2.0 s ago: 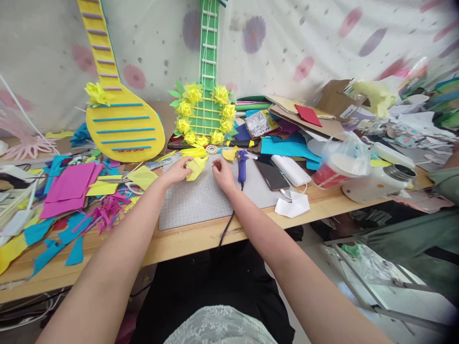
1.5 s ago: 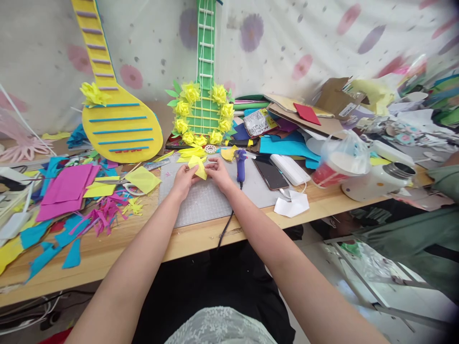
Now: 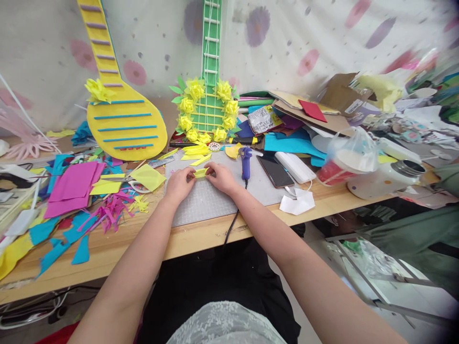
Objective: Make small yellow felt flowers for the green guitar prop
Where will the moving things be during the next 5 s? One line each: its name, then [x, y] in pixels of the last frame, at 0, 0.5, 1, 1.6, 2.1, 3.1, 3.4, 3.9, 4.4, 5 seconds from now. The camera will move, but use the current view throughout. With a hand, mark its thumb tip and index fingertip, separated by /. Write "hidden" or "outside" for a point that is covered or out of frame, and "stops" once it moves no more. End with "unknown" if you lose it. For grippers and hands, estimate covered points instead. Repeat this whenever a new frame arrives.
left hand: [195, 179]/[197, 173] [194, 176]/[194, 170] [192, 176]/[192, 170] [193, 176]/[196, 176] [199, 175]/[196, 176] [189, 172]/[189, 168] [193, 172]/[190, 173] [193, 172]/[192, 171] [195, 177]/[195, 174] [198, 174]/[198, 173]

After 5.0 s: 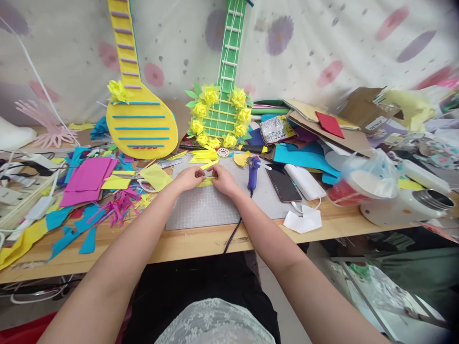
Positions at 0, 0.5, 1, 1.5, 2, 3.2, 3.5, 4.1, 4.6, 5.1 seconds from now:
yellow felt piece: [207, 179] [207, 180] [208, 180] [206, 183] [204, 181] [205, 183] [207, 183] [204, 166] [203, 172] [203, 171]
left hand: [204, 178]/[204, 177] [201, 180]/[204, 178] [201, 182]/[203, 179] [198, 183]/[198, 181] [195, 184]/[199, 179] [200, 184]/[200, 184] [203, 185]/[204, 181] [205, 171]/[199, 167] [203, 173]/[201, 173] [205, 178]/[202, 175]
right hand: [216, 180]/[207, 172] [214, 181]/[208, 178] [215, 181]/[209, 180] [217, 181]/[212, 181] [214, 181]/[211, 181] [211, 182]/[210, 182] [213, 183]/[209, 179] [206, 161]/[211, 157] [204, 165]/[214, 161] [204, 164]/[214, 161]

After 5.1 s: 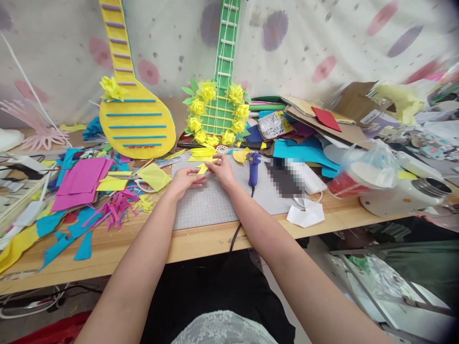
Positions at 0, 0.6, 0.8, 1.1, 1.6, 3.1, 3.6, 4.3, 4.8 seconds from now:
left hand: [205, 176]/[202, 173] [209, 173]/[204, 170] [209, 176]/[203, 171] [210, 177]/[206, 174] [209, 176]/[202, 174] [207, 163]/[202, 168] [209, 169]/[205, 171] [212, 174]/[206, 174] [211, 172]/[205, 173]

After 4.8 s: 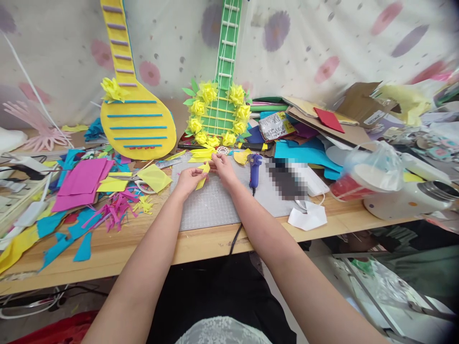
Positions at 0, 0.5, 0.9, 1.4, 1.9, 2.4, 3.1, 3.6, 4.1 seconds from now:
left hand: [211, 174]/[205, 174] [210, 171]/[205, 173] [209, 171]/[204, 174] [204, 170]/[202, 173] [204, 170]/[201, 175] [207, 170]/[203, 174] [211, 173]/[205, 177] [208, 176]/[202, 179] [187, 155]/[182, 154]

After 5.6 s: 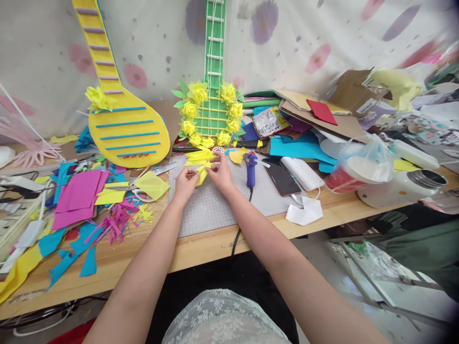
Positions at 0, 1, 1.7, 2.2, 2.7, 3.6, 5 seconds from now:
left hand: [201, 174]/[196, 174] [201, 170]/[194, 170] [204, 170]/[199, 168] [207, 171]/[200, 167] [211, 172]/[211, 174] [209, 177]/[207, 180] [211, 177]/[206, 181]
right hand: [206, 168]/[213, 154] [203, 170]/[210, 161] [205, 169]/[212, 161] [204, 167]/[211, 161] [209, 163]/[216, 158] [205, 167]/[211, 161] [205, 166]/[208, 169]

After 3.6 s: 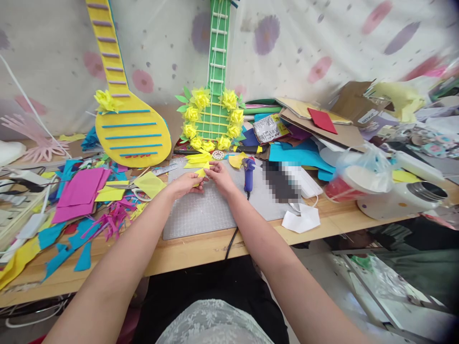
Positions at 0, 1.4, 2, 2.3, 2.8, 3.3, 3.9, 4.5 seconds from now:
right hand: [203, 169]/[210, 164] [203, 168]/[207, 172] [203, 168]/[208, 172] [202, 168]/[205, 172] [202, 167]/[203, 172] [207, 162]/[205, 168] [203, 167]/[211, 174] [203, 165]/[212, 173]

